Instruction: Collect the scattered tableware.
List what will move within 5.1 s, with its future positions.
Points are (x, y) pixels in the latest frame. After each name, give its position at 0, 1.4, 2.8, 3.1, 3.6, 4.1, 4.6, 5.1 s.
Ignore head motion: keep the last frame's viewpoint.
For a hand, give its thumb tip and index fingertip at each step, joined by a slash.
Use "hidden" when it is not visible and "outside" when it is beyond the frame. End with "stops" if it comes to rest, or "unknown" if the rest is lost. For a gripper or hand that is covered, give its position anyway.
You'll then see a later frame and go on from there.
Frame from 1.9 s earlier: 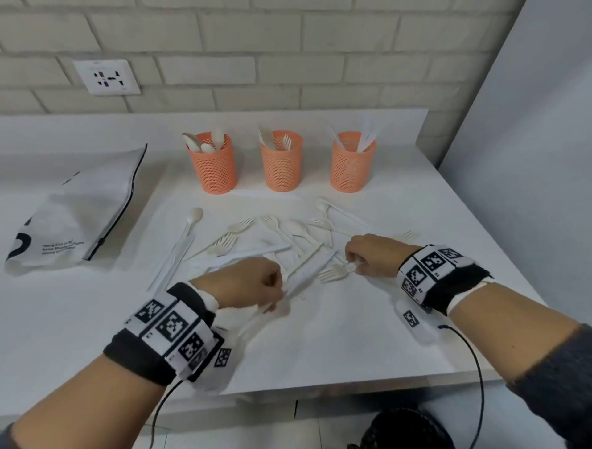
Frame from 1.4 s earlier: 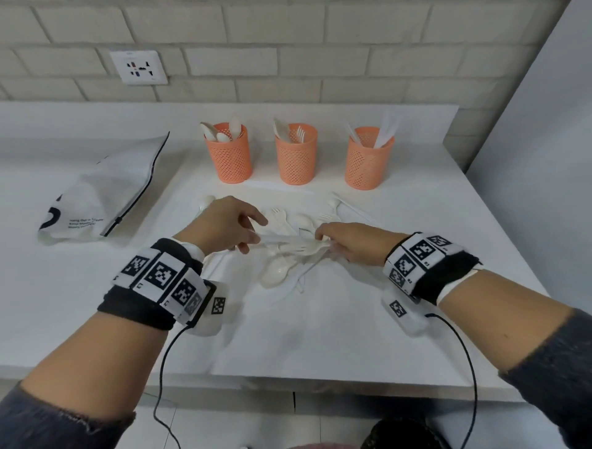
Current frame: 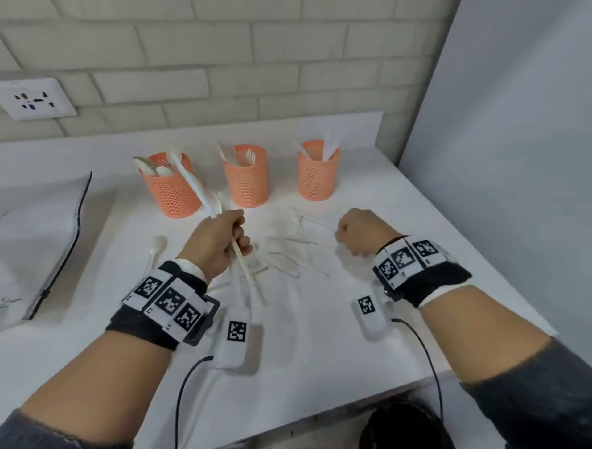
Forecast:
bunch of white plastic cutlery: (218, 220) (216, 233) (125, 240) (141, 236) (166, 235) (157, 243) (179, 254) (187, 252)
left hand: (242, 212)/(241, 222) (237, 222)/(235, 234) (145, 226)/(135, 232) (158, 224)/(148, 229) (186, 228)/(176, 235) (177, 237)/(168, 244) (199, 242)/(189, 252) (205, 242)/(205, 248)
right hand: (336, 231)/(341, 240) (278, 254)/(285, 259) (232, 223)/(236, 220) (251, 214)/(246, 224) (226, 276)/(228, 248) (272, 260)/(280, 257) (252, 289)/(250, 286) (245, 243)/(253, 211)

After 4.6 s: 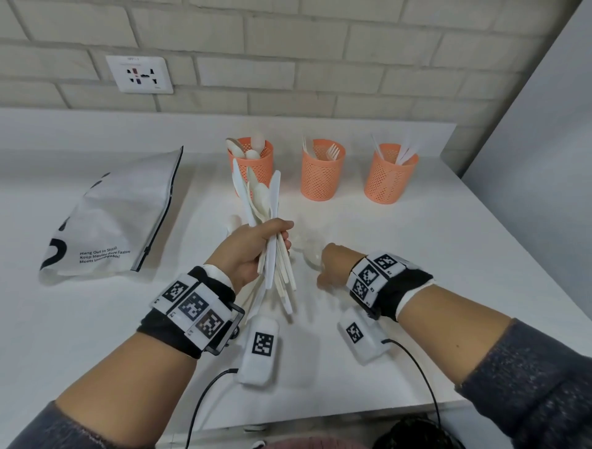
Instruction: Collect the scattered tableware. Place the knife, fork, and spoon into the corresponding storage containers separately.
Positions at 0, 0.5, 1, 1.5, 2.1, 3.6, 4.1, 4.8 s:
bunch of white plastic cutlery: (266, 233) (271, 233) (266, 187) (282, 185) (316, 182) (342, 168) (333, 168) (340, 172)
white plastic knife: hidden hidden hidden hidden (343, 190) (374, 158) (412, 103) hidden
left hand: (291, 225)/(284, 233) (294, 226)/(293, 231) (291, 186)/(296, 184) (304, 182)/(310, 184) (338, 185)/(348, 181) (360, 159)/(367, 170) (349, 165)/(349, 163) (364, 172)/(361, 168)
right hand: (324, 278)/(323, 275) (326, 233)/(333, 204) (289, 206)/(280, 190) (321, 169)/(314, 172) (340, 155)/(335, 173) (367, 143)/(360, 140) (404, 82)/(397, 89) (342, 138)/(344, 139)

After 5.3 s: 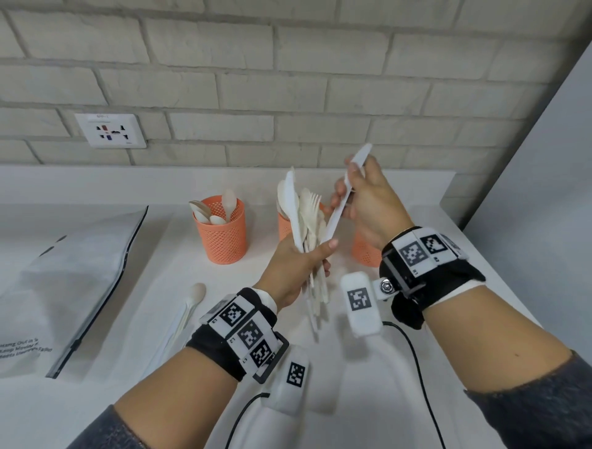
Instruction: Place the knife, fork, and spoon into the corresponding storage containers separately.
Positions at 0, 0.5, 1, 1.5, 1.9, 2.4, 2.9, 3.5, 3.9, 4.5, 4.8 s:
bunch of white plastic cutlery: (307, 243) (296, 224) (291, 235) (240, 211) (234, 217) (227, 195) (297, 230) (310, 234) (299, 240) (290, 236) (287, 234)
pair of white plastic knives: (345, 194) (311, 197) (340, 177) (323, 257) (326, 265) (330, 248) (408, 139) (387, 182) (376, 204) stops
left hand: (336, 240)/(329, 236) (317, 244)/(299, 235) (308, 248)/(300, 235) (251, 188)/(256, 198) (245, 192)/(245, 202) (240, 178)/(244, 190) (312, 223)/(316, 228) (325, 232)/(334, 228) (318, 241)/(328, 230) (310, 236)/(320, 225) (309, 234)/(319, 231)
right hand: (349, 165)/(340, 163) (293, 218)/(306, 217) (338, 148)/(334, 151) (289, 251)/(287, 258) (294, 270)/(285, 269) (337, 258)/(335, 268) (388, 137)/(390, 161) (337, 186)/(333, 184) (312, 203)/(300, 212) (294, 217)/(294, 223) (309, 208)/(305, 224)

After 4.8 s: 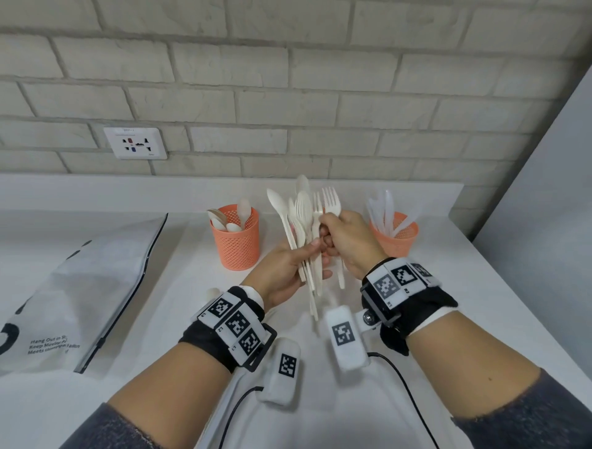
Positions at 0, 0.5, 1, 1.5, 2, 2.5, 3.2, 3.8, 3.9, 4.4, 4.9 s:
bunch of white plastic cutlery: (302, 241) (293, 237) (269, 242) (239, 226) (228, 219) (238, 221) (258, 161) (228, 221) stops
bunch of white plastic forks: (333, 230) (322, 222) (300, 225) (331, 173) (305, 218) stops
cream plastic spoon: (213, 295) (213, 295) (213, 295) (213, 295) (213, 295) (213, 295) (213, 295) (213, 295) (213, 295) (213, 295) (204, 306)
pair of cream plastic forks: hidden hidden hidden (233, 330) (233, 330) (233, 330) (233, 330) (233, 330) (233, 330) (212, 376) (248, 341)
small bunch of white plastic knives: (164, 368) (164, 368) (164, 368) (164, 368) (164, 368) (164, 368) (164, 368) (164, 368) (164, 368) (175, 393) (186, 419)
left hand: (321, 242)/(331, 238) (309, 246)/(320, 232) (282, 233)/(296, 231) (251, 229)/(252, 220) (246, 226)/(251, 224) (255, 238)/(266, 237) (251, 235)/(212, 192) (246, 237)/(208, 188) (241, 235)/(197, 186) (204, 350)/(189, 337) (196, 356)/(192, 353)
right hand: (321, 217)/(318, 231) (292, 230)/(300, 214) (288, 223)/(283, 218) (329, 163)/(341, 138) (299, 187)/(316, 164) (214, 233)/(222, 221) (240, 153)/(254, 145) (238, 195)/(233, 199) (240, 187)/(237, 183) (198, 382)/(232, 366) (269, 355)/(274, 354)

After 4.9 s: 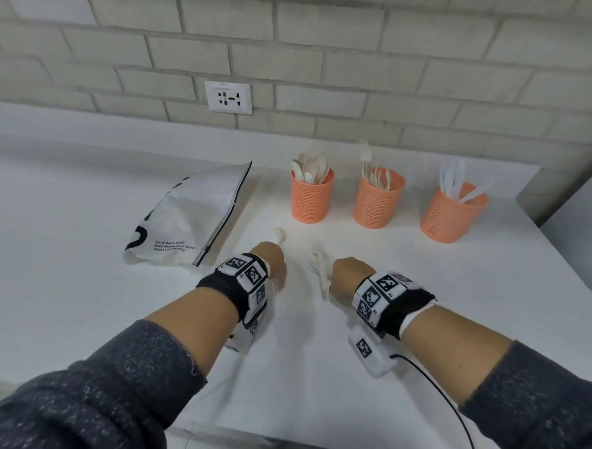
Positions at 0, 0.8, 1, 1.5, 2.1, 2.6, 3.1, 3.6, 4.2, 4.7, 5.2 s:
cream plastic spoon: (278, 241) (311, 225) (309, 215) (348, 175) (348, 164) (354, 156) (312, 151) (302, 161) (321, 156) (354, 151) (349, 152)
pair of cream plastic forks: (321, 268) (338, 255) (327, 262) (379, 214) (357, 190) (359, 193) (335, 171) (317, 168) (336, 174) (375, 182) (376, 180)
small bunch of white plastic knives: (276, 310) (302, 289) (301, 285) (333, 262) (358, 251) (371, 190) (352, 201) (377, 194) (398, 186) (398, 189) (405, 205)
left hand: (277, 274)/(272, 273) (316, 236)/(308, 243) (320, 226)/(314, 235) (375, 201)/(368, 216) (382, 177)/(381, 186) (377, 180)/(378, 178) (344, 154)/(340, 164) (322, 156)/(324, 165) (345, 157)/(357, 155) (385, 165)/(408, 172) (385, 160)/(390, 158)
right hand: (336, 283)/(338, 285) (333, 262)/(349, 262) (332, 270)/(338, 269) (349, 214)/(353, 225) (366, 196)/(356, 198) (390, 194)/(389, 199) (347, 221)/(362, 230) (366, 213)/(368, 214) (372, 199)/(373, 200) (383, 205)/(378, 207) (391, 223)/(391, 223)

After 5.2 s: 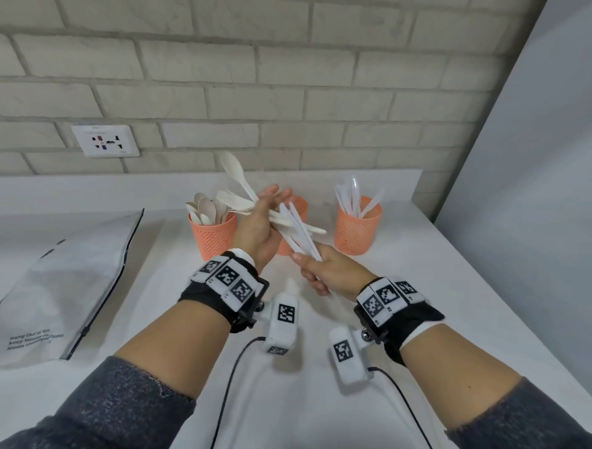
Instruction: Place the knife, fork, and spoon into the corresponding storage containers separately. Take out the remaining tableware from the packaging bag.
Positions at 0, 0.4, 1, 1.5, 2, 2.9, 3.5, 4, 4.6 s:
white zip packaging bag: (67, 287) (67, 287) (67, 287) (67, 287) (67, 287) (67, 287) (60, 282) (62, 314) (263, 320)
cream plastic spoon: (245, 185) (263, 192) (290, 207) (258, 201) (233, 198) (230, 188) hidden hidden hidden
pair of cream plastic forks: (268, 215) (266, 230) (283, 245) (275, 223) (290, 170) hidden hidden hidden hidden
small bunch of white plastic knives: (302, 235) (366, 173) (350, 198) stops
left hand: (275, 192)/(279, 189) (271, 198)/(278, 206) (298, 221)/(293, 231) (293, 237)/(275, 225) (236, 211)/(247, 225) (231, 229)/(184, 189) (142, 306)/(115, 272) outside (183, 370)/(181, 358)
right hand: (292, 255)/(291, 256) (355, 174)/(353, 181) (348, 162)/(365, 143) (271, 214)/(272, 222) (290, 153)/(290, 151) (242, 166)/(231, 146) (160, 229)/(150, 233) (94, 307)/(98, 312) (301, 343)/(296, 342)

